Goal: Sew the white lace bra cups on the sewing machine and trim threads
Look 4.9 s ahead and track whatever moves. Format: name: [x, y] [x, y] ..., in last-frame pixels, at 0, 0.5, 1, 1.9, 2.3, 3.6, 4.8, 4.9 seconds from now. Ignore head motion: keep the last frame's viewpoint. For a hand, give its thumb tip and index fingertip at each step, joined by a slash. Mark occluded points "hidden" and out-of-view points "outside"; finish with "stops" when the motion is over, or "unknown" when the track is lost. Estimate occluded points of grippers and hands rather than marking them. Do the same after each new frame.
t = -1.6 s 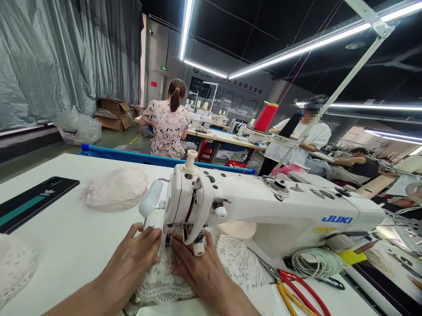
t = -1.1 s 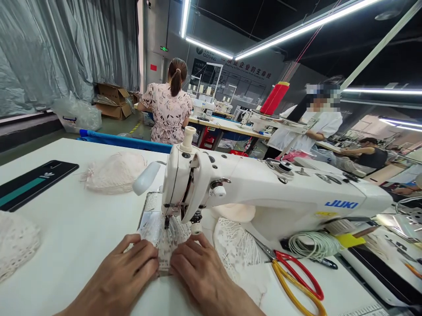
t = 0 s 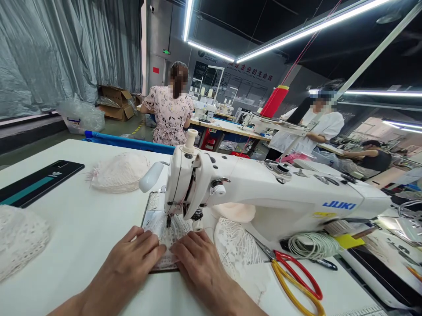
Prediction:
white lace bra cup with mesh lining: [167, 239] [167, 243] [167, 241] [166, 233] [164, 214] [162, 218] outside outside
left hand: [153, 245]/[163, 255] [156, 261]/[166, 259] [153, 266]/[165, 265] [157, 265]/[169, 261] [165, 238]/[171, 240] [155, 243]/[160, 239] unknown
right hand: [180, 249]/[174, 255] [177, 256]/[175, 269] [177, 260]/[170, 267] [163, 280]/[172, 261] [166, 257]/[174, 228] [164, 268]/[177, 242] [157, 303]/[158, 311] [158, 301]/[156, 307]

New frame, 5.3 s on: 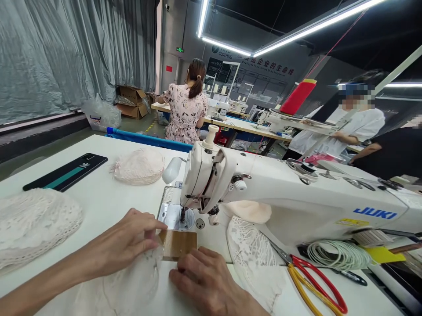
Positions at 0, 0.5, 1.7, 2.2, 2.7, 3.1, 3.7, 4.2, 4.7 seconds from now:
white lace bra cup with mesh lining: [135, 283] [150, 275] [163, 241] [160, 219] [160, 210] [157, 209] [157, 205] [154, 200] [151, 249]
left hand: [153, 236]/[166, 231] [156, 232]/[168, 227] [171, 207]/[177, 203] unknown
right hand: [183, 281]/[172, 279] [182, 266]/[175, 272] [185, 249]/[182, 251] [178, 243]/[181, 235] [178, 247]/[183, 233] [181, 248]/[183, 241] [180, 254]/[182, 236] [180, 253]/[180, 233] outside/[176, 279]

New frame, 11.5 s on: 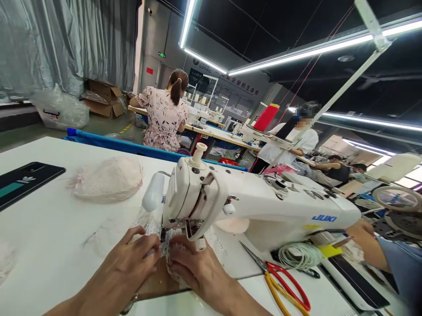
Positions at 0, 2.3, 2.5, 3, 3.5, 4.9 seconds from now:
white lace bra cup with mesh lining: [135, 235] [126, 233] stops
left hand: [157, 254]/[161, 260] [152, 253]/[160, 257] [157, 256]/[159, 259] [156, 256]/[162, 264] [156, 251]/[158, 260] [167, 249]/[162, 263]
right hand: [173, 262]/[171, 264] [176, 249]/[171, 243] [177, 248]/[170, 245] [175, 248]/[171, 247] [172, 254]/[170, 249] [167, 265]/[168, 247]

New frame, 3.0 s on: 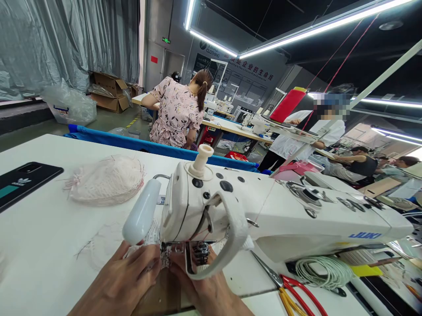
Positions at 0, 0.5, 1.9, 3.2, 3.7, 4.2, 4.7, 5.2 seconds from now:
white lace bra cup with mesh lining: [122, 244] [121, 243] [119, 246] [117, 249] stops
left hand: [153, 274]/[161, 279] [154, 265]/[157, 273] [165, 267]/[160, 279] [160, 266]/[156, 282] [159, 267]/[158, 281] [161, 267]/[160, 276] [164, 270]/[160, 279] [165, 271]/[164, 272]
right hand: [176, 261]/[172, 259] [173, 268]/[170, 261] [167, 280]/[169, 259] [170, 276]/[170, 268] [171, 276]/[169, 267] [171, 276]/[170, 268] [170, 277]/[170, 265] [169, 277]/[168, 263]

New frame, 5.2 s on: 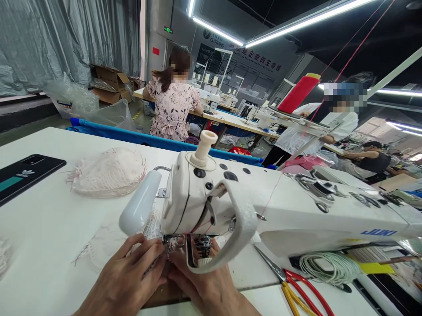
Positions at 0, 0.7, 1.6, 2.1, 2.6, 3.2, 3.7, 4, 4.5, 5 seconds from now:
white lace bra cup with mesh lining: [119, 241] [120, 236] [150, 241] outside hidden hidden outside outside [176, 275] [174, 268]
white lace cup piece: hidden hidden [223, 249] [223, 249] [223, 249] [223, 249] [220, 251] [257, 271] stops
left hand: [166, 262]/[166, 263] [161, 260]/[162, 272] [156, 224]/[159, 223] outside unknown
right hand: [171, 268]/[170, 255] [168, 275]/[167, 254] [188, 258]/[201, 265] outside unknown

